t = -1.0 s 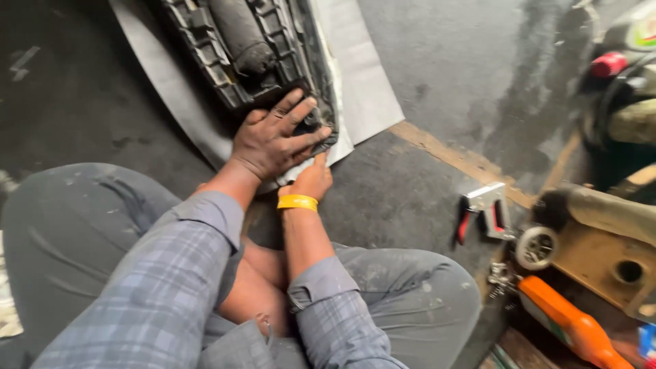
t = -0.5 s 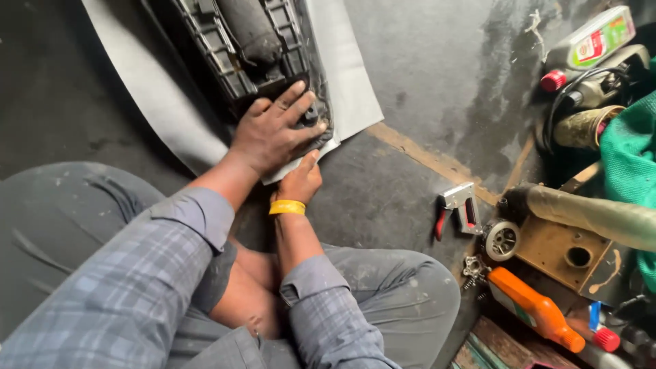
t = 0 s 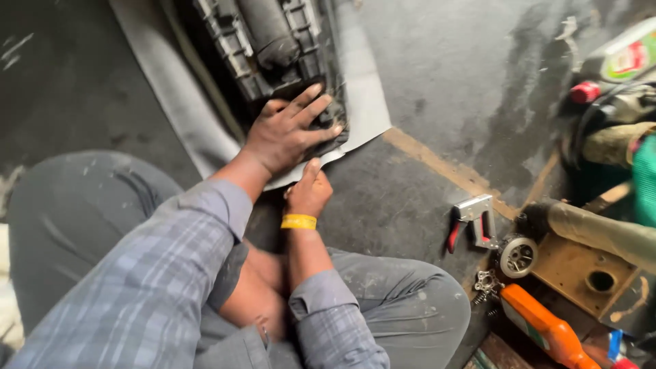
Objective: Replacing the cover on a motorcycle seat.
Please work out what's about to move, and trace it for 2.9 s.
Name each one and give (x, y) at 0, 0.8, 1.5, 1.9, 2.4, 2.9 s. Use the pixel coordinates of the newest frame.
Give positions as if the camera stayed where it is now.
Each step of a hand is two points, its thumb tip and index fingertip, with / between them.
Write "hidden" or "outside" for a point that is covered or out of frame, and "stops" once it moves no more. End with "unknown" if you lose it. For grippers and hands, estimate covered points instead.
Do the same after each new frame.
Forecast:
grey vinyl seat cover sheet: (363, 90) (374, 88) (370, 86) (375, 77) (372, 64) (368, 58)
left hand: (315, 142)/(338, 131) (317, 176)/(325, 144) (302, 173)/(301, 162) (310, 169)/(301, 165) (312, 166)/(306, 166) (316, 171)/(344, 158)
right hand: (320, 157)/(303, 175) (321, 157)/(318, 156) (327, 145)/(321, 163) (356, 155)/(351, 139) (358, 151)/(359, 147) (345, 146)/(365, 132)

